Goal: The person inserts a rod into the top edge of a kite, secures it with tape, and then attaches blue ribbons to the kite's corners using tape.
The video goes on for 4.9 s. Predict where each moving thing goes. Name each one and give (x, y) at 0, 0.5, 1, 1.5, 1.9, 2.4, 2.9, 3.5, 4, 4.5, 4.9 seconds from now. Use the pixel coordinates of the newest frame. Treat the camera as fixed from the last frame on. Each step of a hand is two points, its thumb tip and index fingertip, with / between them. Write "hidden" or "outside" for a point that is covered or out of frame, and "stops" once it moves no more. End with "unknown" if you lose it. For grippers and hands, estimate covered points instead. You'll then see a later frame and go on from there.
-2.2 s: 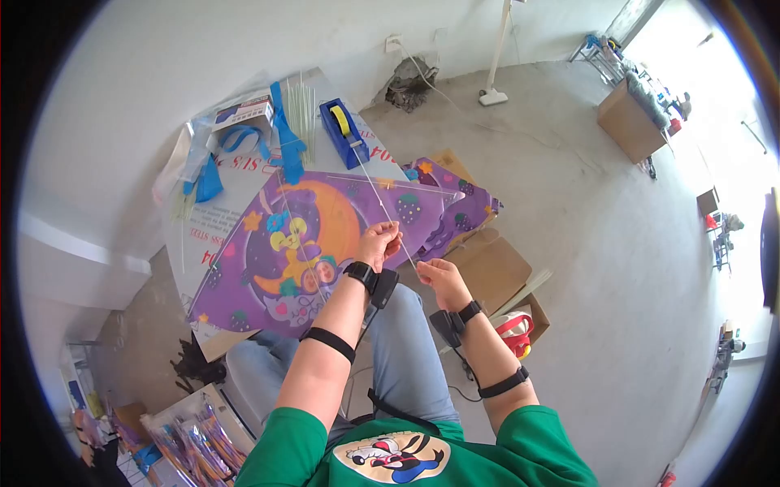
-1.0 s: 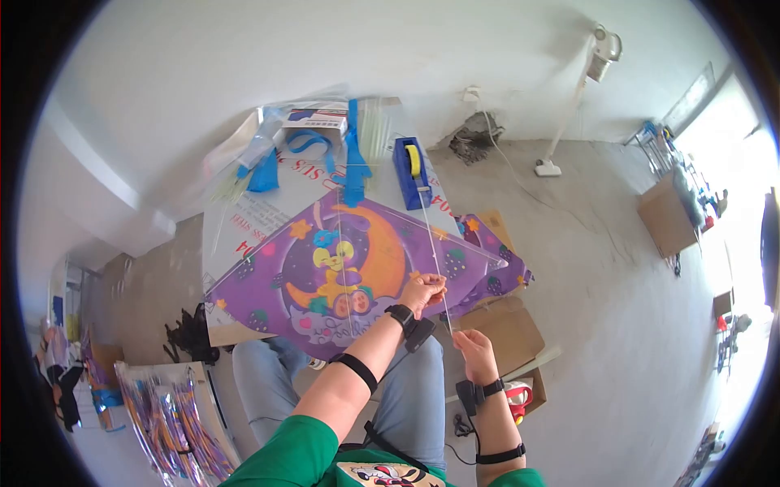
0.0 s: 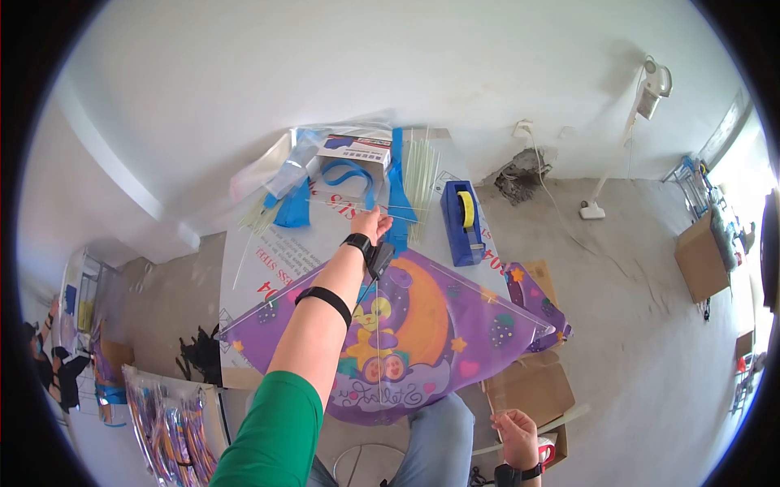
strip of clear tape: (480, 347) (486, 343) (492, 342) (495, 353) (379, 385) (272, 346) (258, 304) (265, 302) stops
left hand: (377, 204)/(379, 210) (461, 243)/(464, 253) (473, 249)/(470, 252) (474, 262)/(471, 263) (299, 327)/(295, 322) (202, 357)/(201, 353) (205, 336)/(204, 335) (212, 333)/(213, 333) (212, 331)/(213, 331) (218, 334)/(218, 334) (219, 334)/(220, 337)
right hand: (505, 416)/(501, 418) (515, 416)/(511, 417) (515, 418)/(512, 420) (515, 425)/(515, 430) (489, 431)/(487, 430) (381, 338)/(381, 333) (331, 261)/(332, 259) (331, 258)/(332, 258) (332, 255)/(332, 252) stops

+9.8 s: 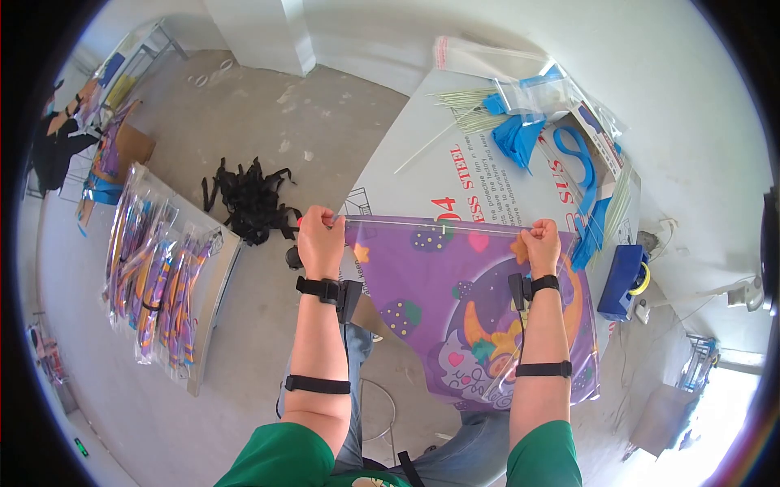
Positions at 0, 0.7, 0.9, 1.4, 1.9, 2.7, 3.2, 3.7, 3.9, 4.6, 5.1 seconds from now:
left hand: (341, 220)/(329, 217) (340, 222)/(318, 212) (338, 217)/(317, 209) (333, 217)/(319, 206) (334, 216)/(321, 206) (328, 215)/(322, 206) (326, 215)/(322, 206) (352, 218)/(342, 201) (373, 235)/(370, 215) (359, 223)/(356, 219) (356, 221)/(351, 219)
right hand: (522, 231)/(534, 226) (522, 231)/(534, 226) (522, 231)/(535, 226) (523, 232)/(535, 226) (524, 233)/(540, 229) (494, 254)/(521, 229) (469, 258)/(493, 227) unknown

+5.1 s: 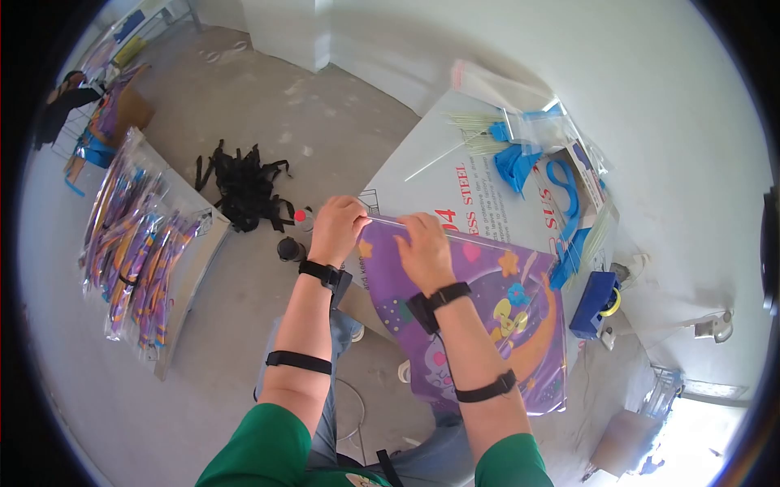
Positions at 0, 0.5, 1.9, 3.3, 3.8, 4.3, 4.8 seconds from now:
left hand: (367, 219)/(362, 217) (354, 220)/(346, 205) (349, 222)/(340, 201) (346, 219)/(341, 209) (345, 218)/(342, 211) (342, 215)/(339, 206) (363, 203)/(351, 204)
right hand: (401, 239)/(405, 221) (370, 220)/(369, 217) (364, 211)/(366, 210) (356, 208)/(359, 207) (361, 201)/(364, 202) (369, 203)/(373, 203) (364, 208)/(368, 204)

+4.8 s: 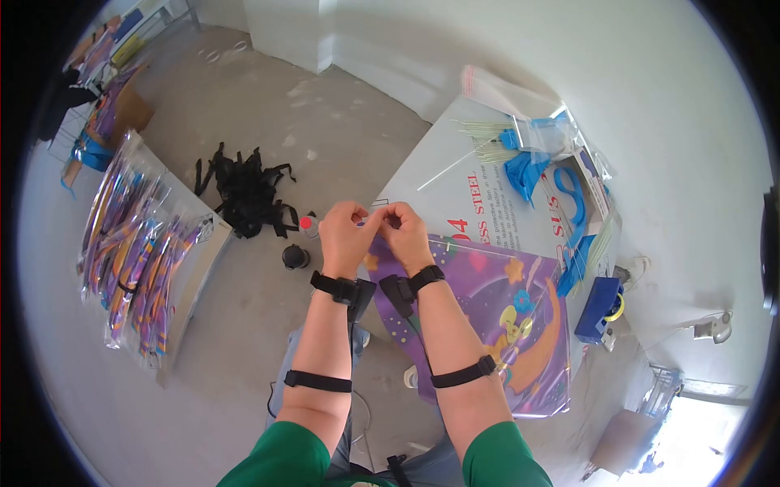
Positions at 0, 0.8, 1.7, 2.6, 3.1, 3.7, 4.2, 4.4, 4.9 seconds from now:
left hand: (377, 214)/(364, 215) (369, 214)/(360, 220) (391, 215)/(395, 205) (477, 264)/(484, 259) (505, 290)/(512, 284) (471, 251)/(479, 243) (438, 216)/(439, 208) (434, 215)/(434, 207) (428, 216)/(429, 207)
right hand: (377, 219)/(381, 215) (383, 227)/(392, 215) (438, 274)/(455, 243) (438, 280)/(449, 249) (436, 274)/(453, 242) (443, 273)/(455, 242) (423, 269)/(429, 247) (418, 264)/(425, 240) (419, 265)/(425, 240)

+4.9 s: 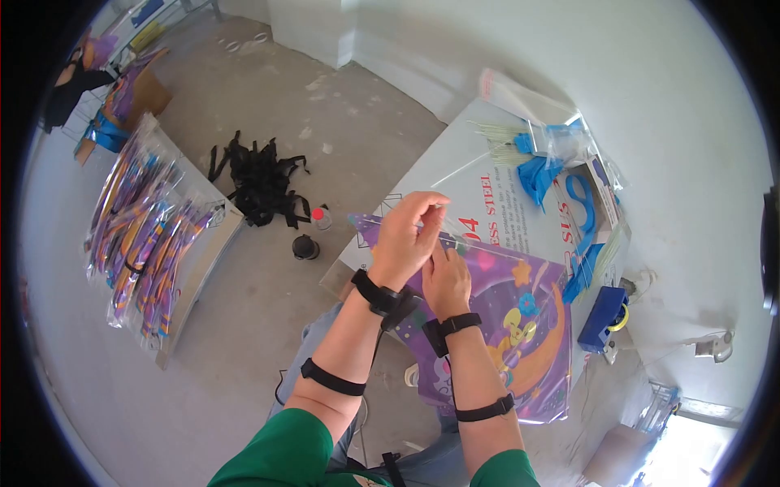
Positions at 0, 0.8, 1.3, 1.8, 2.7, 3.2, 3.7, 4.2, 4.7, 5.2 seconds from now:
purple cartoon kite: (485, 321) (487, 319) (493, 320) (487, 320) (509, 326) (507, 325) (509, 327) (508, 328) (496, 314) (488, 310)
left hand: (441, 210)/(443, 202) (430, 205)/(432, 200) (439, 209)/(439, 205) (430, 204)/(430, 203) (454, 212)/(452, 215) (460, 211)/(459, 215) (493, 233)/(492, 231) (542, 292)/(542, 284) (549, 302)/(548, 298) (544, 301)/(542, 297)
right hand: (428, 261)/(436, 237) (498, 280)/(511, 255) (502, 269)/(506, 250) (548, 287)/(557, 275) (500, 297)/(502, 276) (502, 273)/(505, 257) (499, 274)/(508, 257) (504, 275)/(509, 260) (505, 240)/(502, 237) (487, 247)/(484, 244)

